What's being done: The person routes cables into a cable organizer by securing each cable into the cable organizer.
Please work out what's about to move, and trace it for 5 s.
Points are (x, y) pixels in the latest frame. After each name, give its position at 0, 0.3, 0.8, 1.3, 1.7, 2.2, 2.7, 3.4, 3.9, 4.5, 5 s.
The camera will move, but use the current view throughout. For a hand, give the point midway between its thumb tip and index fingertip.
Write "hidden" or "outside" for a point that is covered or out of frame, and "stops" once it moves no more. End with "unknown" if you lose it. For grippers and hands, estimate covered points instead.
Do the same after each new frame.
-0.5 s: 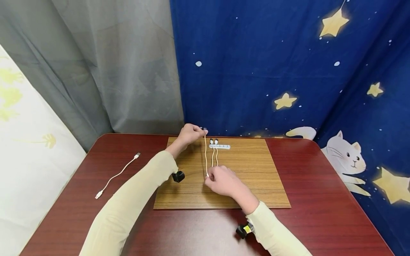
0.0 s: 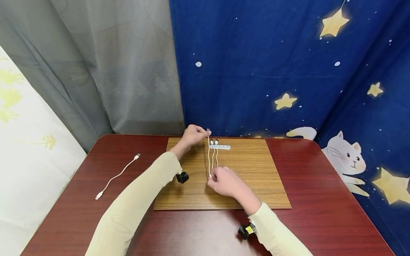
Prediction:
white USB cable: (209, 155) (209, 155) (210, 155) (213, 156) (215, 156) (217, 156) (218, 157) (219, 157) stops
left hand: (204, 136) (205, 136) (205, 136) (209, 136) (211, 136) (213, 137) (215, 137) (216, 139) (216, 140) stops
right hand: (210, 182) (211, 182) (211, 182) (213, 182) (214, 182) (217, 182) (218, 181) (219, 181) (220, 179) (222, 179) (223, 179)

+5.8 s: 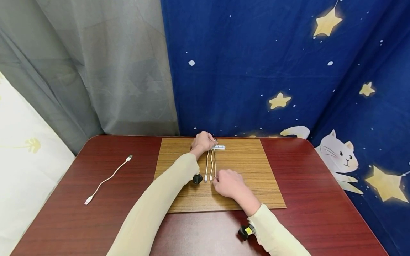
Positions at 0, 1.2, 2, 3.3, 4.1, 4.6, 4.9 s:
left hand: (212, 144) (199, 139) (182, 145) (133, 153) (119, 155) stops
right hand: (214, 182) (209, 174) (198, 176) (156, 197) (130, 207) (116, 210) (111, 209)

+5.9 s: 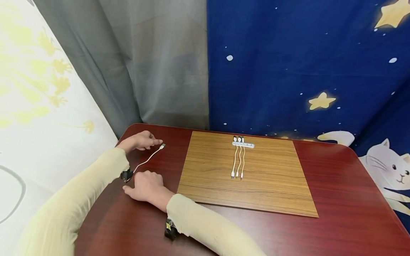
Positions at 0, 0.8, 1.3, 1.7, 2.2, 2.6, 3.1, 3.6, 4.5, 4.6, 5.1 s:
white USB cable: (144, 163) (144, 163) (144, 163) (147, 161) (147, 161) (148, 159) (149, 159) (147, 160) (151, 151) (152, 151) (159, 149)
left hand: (155, 143) (152, 144) (155, 144) (157, 147) (157, 147) (158, 146) (157, 146) (153, 143) (150, 131) (150, 130) (156, 128)
right hand: (127, 189) (120, 183) (120, 179) (122, 180) (124, 182) (124, 182) (126, 183) (127, 187) (144, 178) (147, 178) (157, 176)

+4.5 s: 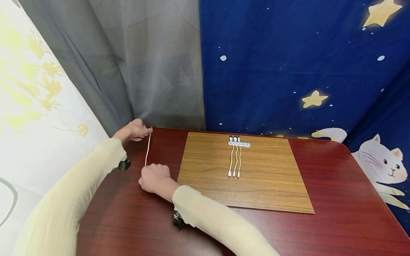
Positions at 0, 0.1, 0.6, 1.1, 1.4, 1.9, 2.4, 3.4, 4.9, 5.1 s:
white USB cable: (147, 153) (148, 152) (155, 150) (164, 148) (170, 148) (180, 146) (190, 146) (205, 145) (223, 147) (225, 147)
left hand: (145, 132) (146, 132) (151, 129) (158, 131) (163, 130) (172, 126) (185, 127) (200, 126) (218, 127) (220, 128)
right hand: (141, 181) (143, 180) (153, 178) (162, 176) (169, 174) (180, 172) (188, 171) (203, 172) (219, 173) (221, 173)

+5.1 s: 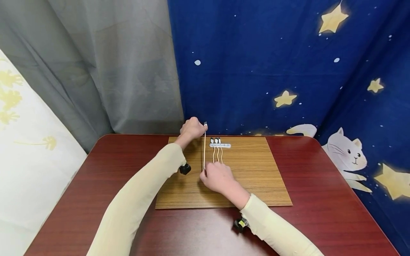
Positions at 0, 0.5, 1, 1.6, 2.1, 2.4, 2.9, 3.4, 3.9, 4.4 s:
white USB cable: (205, 149) (209, 149) (215, 149) (221, 151) (222, 153) (223, 155) stops
left hand: (201, 130) (204, 131) (211, 131) (217, 134) (218, 136) (220, 137) (218, 140) stops
right hand: (202, 174) (207, 175) (212, 175) (218, 175) (219, 176) (220, 177) stops

